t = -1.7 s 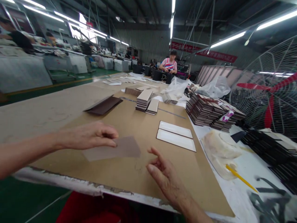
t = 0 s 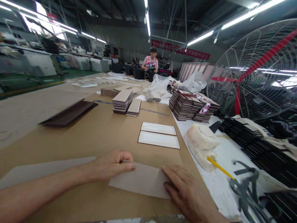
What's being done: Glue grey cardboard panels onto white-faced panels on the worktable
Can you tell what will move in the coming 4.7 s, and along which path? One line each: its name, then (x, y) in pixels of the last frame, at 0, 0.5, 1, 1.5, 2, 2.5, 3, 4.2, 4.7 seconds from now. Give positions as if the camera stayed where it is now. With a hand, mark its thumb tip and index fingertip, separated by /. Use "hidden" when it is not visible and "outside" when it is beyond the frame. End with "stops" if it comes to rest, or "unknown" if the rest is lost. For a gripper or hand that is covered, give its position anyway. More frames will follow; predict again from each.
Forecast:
grey cardboard panel: (145, 180) (171, 157) (183, 153) (189, 152) (179, 152) (146, 166) (142, 168) (138, 168) (138, 168)
glue-coated white panel: (159, 140) (159, 140) (159, 140) (162, 141) (148, 164) (138, 177) (136, 179) (138, 173) (138, 173)
left hand: (135, 165)/(127, 171) (141, 138)/(139, 138) (139, 143)/(142, 137) (146, 145)/(147, 133) (124, 166)/(131, 146) (113, 178)/(120, 152) (114, 171)/(120, 152) (115, 172)/(123, 160) (115, 172)/(123, 160)
right hand: (168, 190)/(160, 167) (183, 180)/(187, 160) (189, 177)/(195, 162) (193, 175)/(198, 163) (190, 179)/(193, 160) (167, 178)/(160, 161) (162, 178)/(155, 162) (160, 182)/(154, 164) (160, 184)/(154, 166)

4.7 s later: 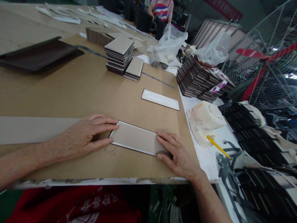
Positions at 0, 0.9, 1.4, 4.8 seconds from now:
grey cardboard panel: (138, 138) (139, 139) (141, 140) (132, 64)
glue-coated white panel: (161, 100) (161, 100) (161, 100) (125, 135)
left hand: (111, 139)/(121, 128) (119, 154)/(129, 138) (115, 147)/(126, 136) unknown
right hand: (159, 155)/(155, 138) (148, 165)/(150, 143) (165, 171)/(164, 144) (137, 148)/(136, 130)

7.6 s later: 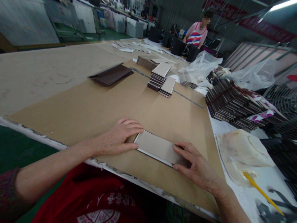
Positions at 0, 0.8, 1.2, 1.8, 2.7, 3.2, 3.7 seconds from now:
left hand: (138, 146)/(146, 132) (138, 146)/(145, 135) (138, 147)/(144, 134) (138, 146)/(144, 134) (136, 145)/(142, 134) (137, 147)/(143, 135) (139, 151)/(144, 137)
right hand: (177, 163)/(172, 148) (175, 169)/(172, 150) (176, 169)/(173, 151) (176, 168)/(173, 152) (201, 171)/(193, 160) (180, 171)/(179, 162) (178, 174)/(176, 158)

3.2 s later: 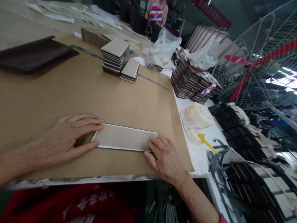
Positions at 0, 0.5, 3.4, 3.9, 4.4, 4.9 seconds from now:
grey cardboard panel: (126, 138) (123, 140) (131, 61) (129, 58) stops
bunch of brown-backed white panels: (37, 55) (37, 55) (37, 55) (37, 55) (39, 52) (50, 48)
right hand: (147, 151)/(147, 143) (146, 154)/(144, 141) (133, 65)/(138, 65) (121, 110)/(117, 104) (121, 113)/(115, 108) (121, 112)/(114, 108)

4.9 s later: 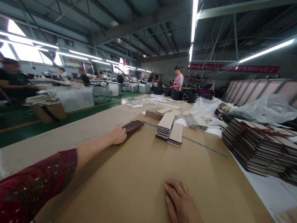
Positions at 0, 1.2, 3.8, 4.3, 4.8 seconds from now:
bunch of brown-backed white panels: (130, 128) (126, 128) (136, 177) (136, 182) (136, 186)
white panel with brown edge: hidden hidden (165, 172) (216, 207) (214, 185)
left hand: (126, 134)/(124, 131) (125, 133)/(124, 131) (134, 179)/(140, 174) unknown
right hand: (169, 195)/(162, 186) (171, 197)/(163, 186) (166, 167)/(165, 166) (217, 200)/(210, 181) (205, 195)/(202, 180)

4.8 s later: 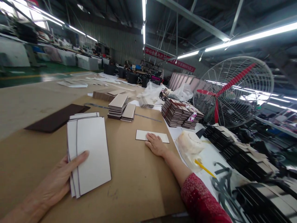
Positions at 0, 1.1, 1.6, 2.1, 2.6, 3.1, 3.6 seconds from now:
bunch of brown-backed white panels: (89, 154) hidden (88, 160) (97, 160) (94, 153) (87, 154) (92, 164)
white panel with brown edge: (93, 154) (138, 145) (152, 154) (153, 149) (149, 149) stops
white panel with brown edge: hidden hidden (89, 161) (98, 162) (106, 163) (155, 170) (152, 167)
right hand: (146, 143)/(146, 136) (136, 140)/(134, 138) (142, 158)/(142, 148) (135, 148)/(134, 143) (112, 144)/(113, 148) (149, 162)/(146, 157) (150, 172)/(147, 161)

